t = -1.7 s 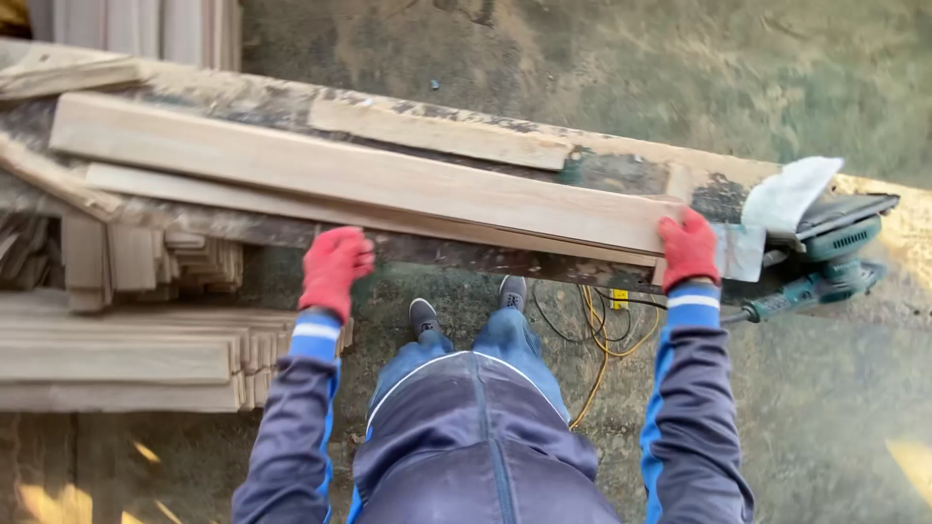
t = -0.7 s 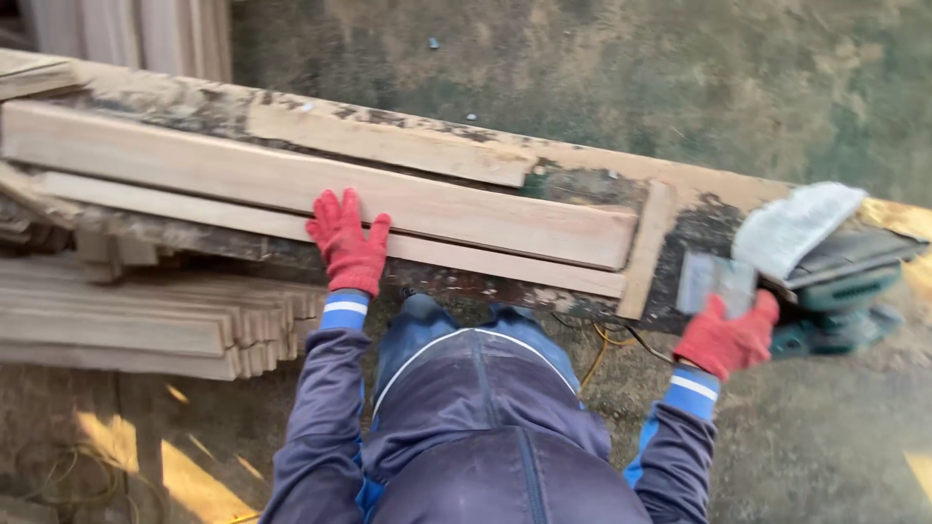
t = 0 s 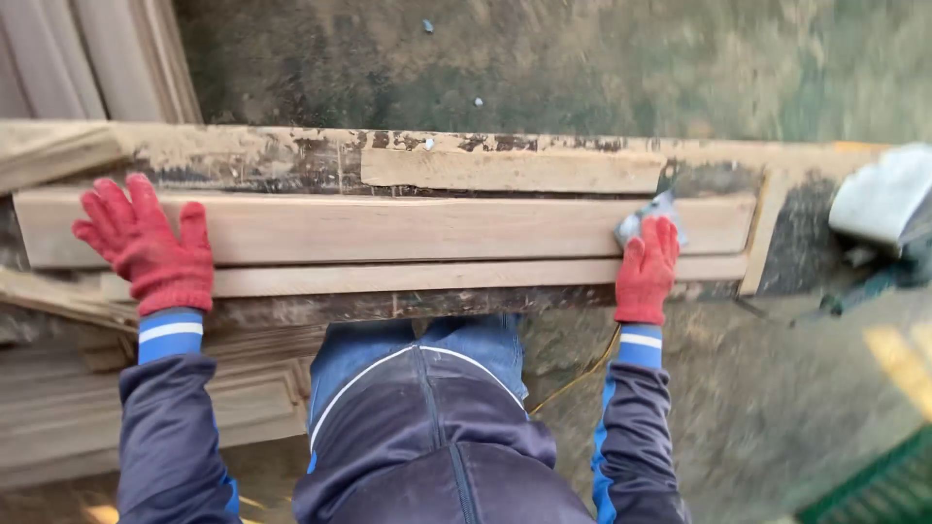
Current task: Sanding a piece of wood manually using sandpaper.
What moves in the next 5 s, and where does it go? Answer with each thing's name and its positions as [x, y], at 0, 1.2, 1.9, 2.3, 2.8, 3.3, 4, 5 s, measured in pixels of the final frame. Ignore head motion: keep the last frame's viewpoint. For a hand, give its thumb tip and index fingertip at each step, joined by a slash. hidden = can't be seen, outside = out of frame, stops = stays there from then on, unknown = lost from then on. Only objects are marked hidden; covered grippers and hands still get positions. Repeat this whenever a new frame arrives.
wide tapered wooden plank: [400, 230] [393, 218] [351, 219] [236, 270] stops
folded blue-grey sandpaper: [648, 221] [571, 213] [340, 208] [428, 240] [120, 247] [412, 275] [356, 269] [58, 281]
left hand: [197, 205]/[135, 176] [241, 195]/[183, 155] [229, 193]/[173, 162] [15, 274]/outside [70, 287]/[44, 279] [74, 278]/[59, 281] [61, 282]/[55, 286] [90, 307]/[84, 304]
right hand: [633, 239]/[646, 220] [522, 233]/[536, 199] [312, 291]/[313, 218] [437, 278]/[417, 246] [125, 315]/[96, 265] [427, 328]/[402, 277] [377, 329]/[346, 275] [92, 356]/[47, 306]

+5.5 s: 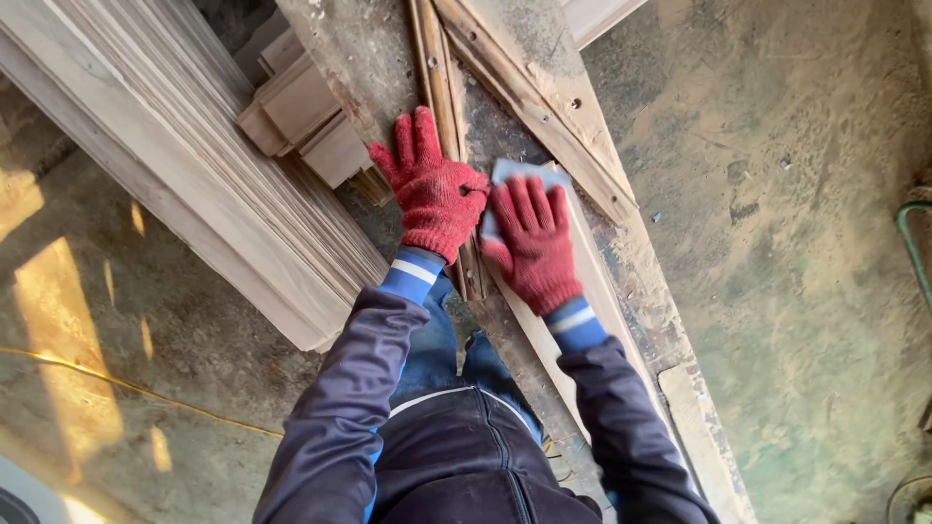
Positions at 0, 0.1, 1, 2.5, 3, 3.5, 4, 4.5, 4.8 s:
folded blue-grey sandpaper: [524, 192] [545, 241] [537, 233] [558, 191] [554, 191] [570, 261] [581, 273] [584, 254] [573, 150]
left hand: [485, 187]/[474, 179] [486, 191]/[472, 180] [479, 189]/[464, 178] [484, 174]/[468, 167] [481, 170]/[466, 159] [490, 169]/[476, 154] [495, 165]/[478, 150] [497, 162]/[479, 150] [492, 158]/[474, 149]
right hand: [479, 256]/[495, 190] [502, 301]/[521, 237] [494, 292]/[510, 232] [495, 234]/[539, 180] [491, 224]/[527, 171] [518, 294]/[554, 247] [532, 312]/[553, 263] [538, 294]/[555, 245] [506, 187]/[543, 137]

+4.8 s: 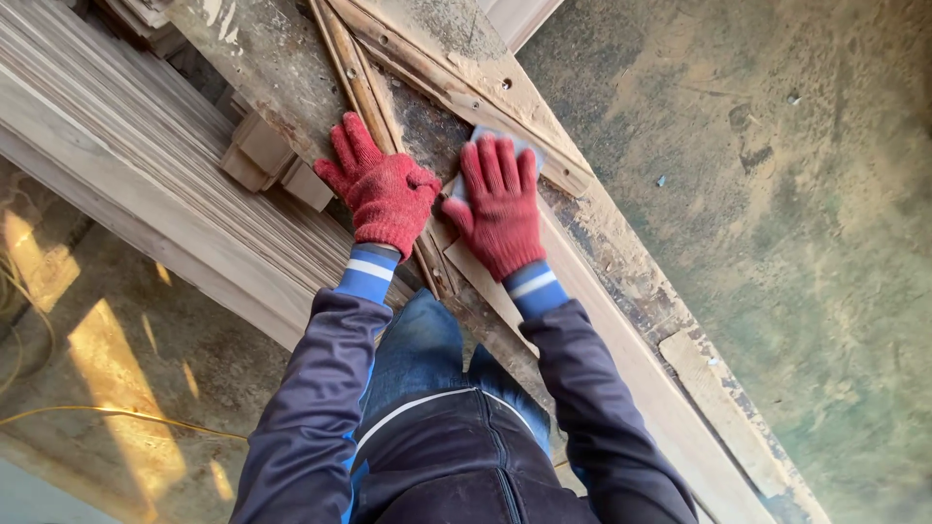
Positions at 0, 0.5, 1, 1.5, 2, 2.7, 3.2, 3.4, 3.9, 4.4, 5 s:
folded blue-grey sandpaper: [498, 156] [498, 151] [494, 141] [478, 172] [634, 330] [606, 322] [526, 191] [557, 290] [534, 260] [486, 163] [582, 260]
left hand: [430, 179]/[411, 174] [425, 179]/[409, 172] [430, 179]/[414, 171] [429, 175]/[416, 165] [450, 176]/[428, 164] [438, 167]/[412, 150] [437, 173]/[414, 160] [436, 176]/[417, 164] [433, 172]/[412, 162] [431, 170]/[412, 156] [433, 164]/[420, 149]
right hand: [438, 209]/[468, 149] [438, 203]/[464, 145] [437, 202]/[462, 137] [428, 236]/[441, 173] [577, 324]/[615, 295] [556, 349]/[578, 314] [469, 226]/[489, 184] [515, 327]/[529, 286] [503, 306]/[504, 259] [447, 211]/[450, 159] [527, 277]/[550, 247]

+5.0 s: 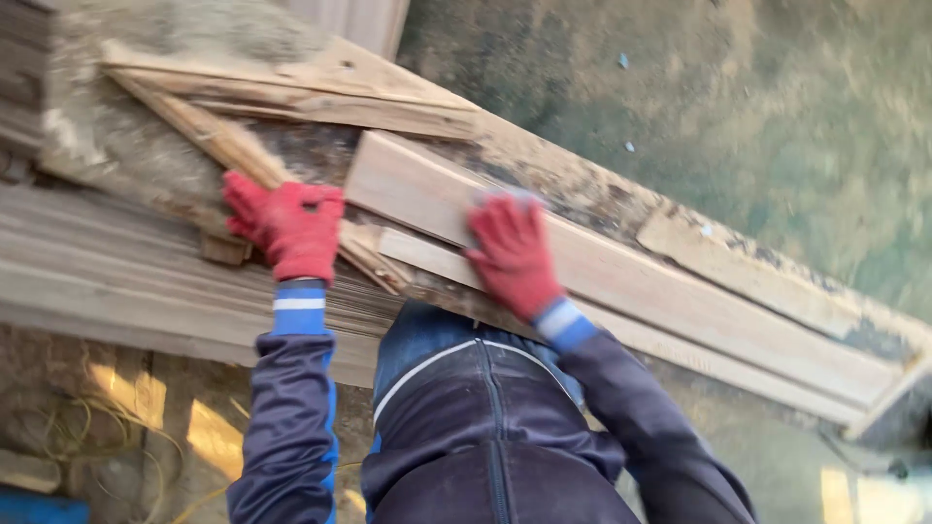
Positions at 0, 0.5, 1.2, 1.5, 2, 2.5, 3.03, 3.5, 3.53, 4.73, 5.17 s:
wide tapered wooden plank: [619, 277] [619, 277] [660, 288] [661, 291] [653, 284] [641, 283] [642, 284] [642, 284] [641, 284] [637, 277] [634, 279]
folded blue-grey sandpaper: [505, 211] [719, 317] [766, 322] [734, 297] [733, 308] [797, 329] [809, 332] [817, 349] [800, 338] [826, 366] [794, 358]
left hand: [338, 196]/[321, 189] [429, 155]/[421, 104] [651, 204]/[637, 153] [661, 213]/[651, 165] [697, 216]/[671, 173] [678, 213]/[667, 171] [673, 210]/[662, 171] [676, 208]/[661, 169] [677, 208]/[660, 168] [671, 206]/[655, 167] [668, 206]/[655, 168]
right hand: [461, 253]/[469, 215] [680, 329]/[703, 297] [726, 317]/[769, 304] [699, 298]/[730, 270] [701, 318]/[726, 290] [757, 327]/[808, 312] [784, 331]/[825, 322] [794, 341]/[834, 331] [776, 338]/[816, 326] [791, 362]/[825, 347] [772, 359]/[803, 341]

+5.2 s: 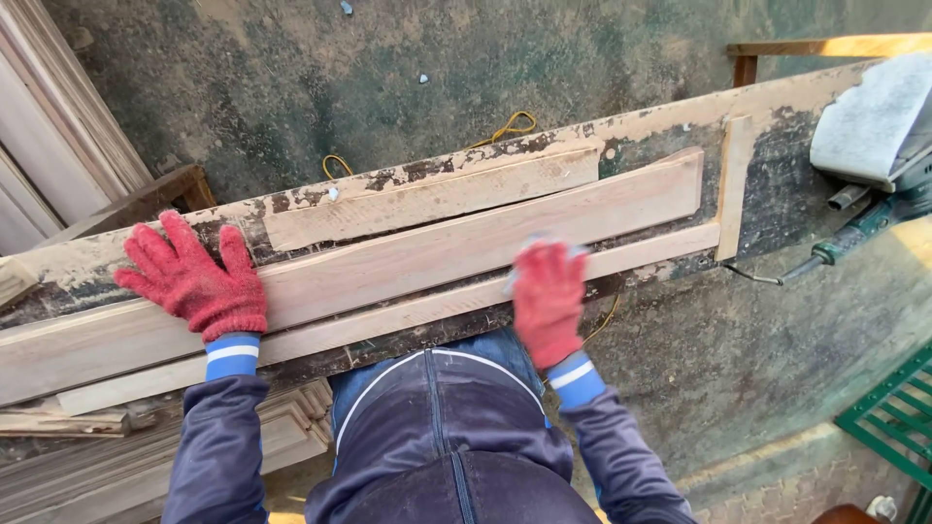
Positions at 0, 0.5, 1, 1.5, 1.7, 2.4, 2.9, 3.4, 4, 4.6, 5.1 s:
wide tapered wooden plank: [360, 271] [365, 269] [364, 261] [355, 267] [364, 259] [362, 268] [361, 273] [366, 265] [333, 273] [291, 294] [297, 292]
folded blue-grey sandpaper: [548, 259] [517, 257] [569, 220] [542, 220] [661, 160] [629, 219] [637, 210] [682, 157] [545, 235] [489, 258] [392, 270]
left hand: [233, 227]/[169, 209] [234, 223]/[171, 205] [238, 223]/[174, 203] [242, 226]/[164, 203] [238, 223]/[162, 203] [243, 224]/[169, 205] [243, 227]/[173, 207] [238, 224]/[167, 204] [220, 226]/[144, 209] [209, 232]/[129, 218] [212, 231]/[133, 215]
right hand: [531, 272]/[538, 238] [503, 268]/[504, 236] [567, 224]/[588, 192] [536, 234]/[556, 202] [637, 179]/[666, 149] [621, 221]/[661, 201] [624, 215]/[660, 192] [659, 170]/[699, 146] [514, 257]/[517, 215] [484, 283]/[453, 255] [410, 294]/[368, 271]

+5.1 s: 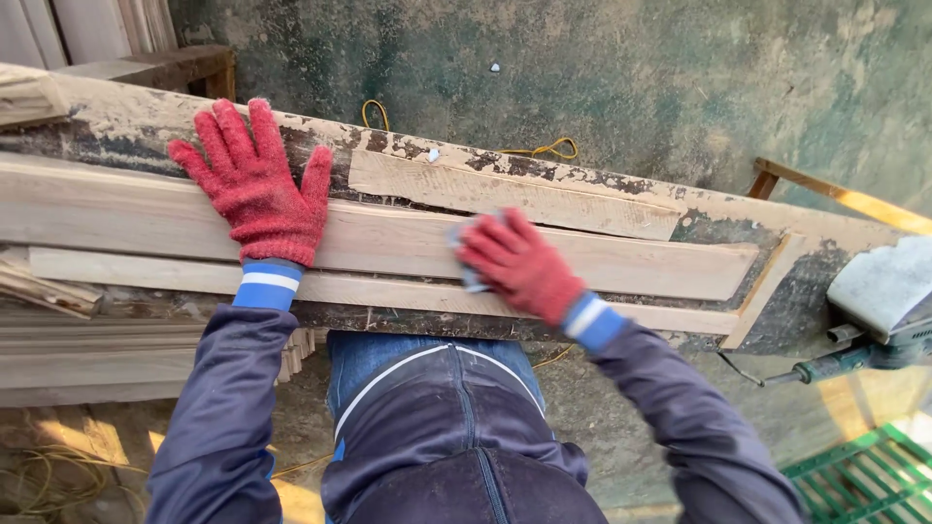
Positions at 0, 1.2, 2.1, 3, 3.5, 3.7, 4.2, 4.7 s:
wide tapered wooden plank: [386, 240] [396, 242] [433, 244] [449, 243] [440, 246] [436, 246] stops
folded blue-grey sandpaper: [481, 252] [519, 264] [587, 276] [605, 279] [590, 285] [517, 287] [605, 278] [606, 261]
left hand: [328, 148]/[256, 98] [322, 151]/[251, 99] [304, 189]/[268, 125] [321, 185]/[282, 118] [314, 187]/[273, 121] [310, 186]/[269, 121] [307, 187]/[263, 123] [306, 184]/[262, 122]
right hand: [484, 280]/[460, 245] [504, 275]/[495, 245] [573, 276]/[586, 258] [587, 283]/[606, 257] [576, 283]/[578, 269] [522, 287]/[517, 260] [598, 281]/[604, 256] [587, 261]/[592, 235]

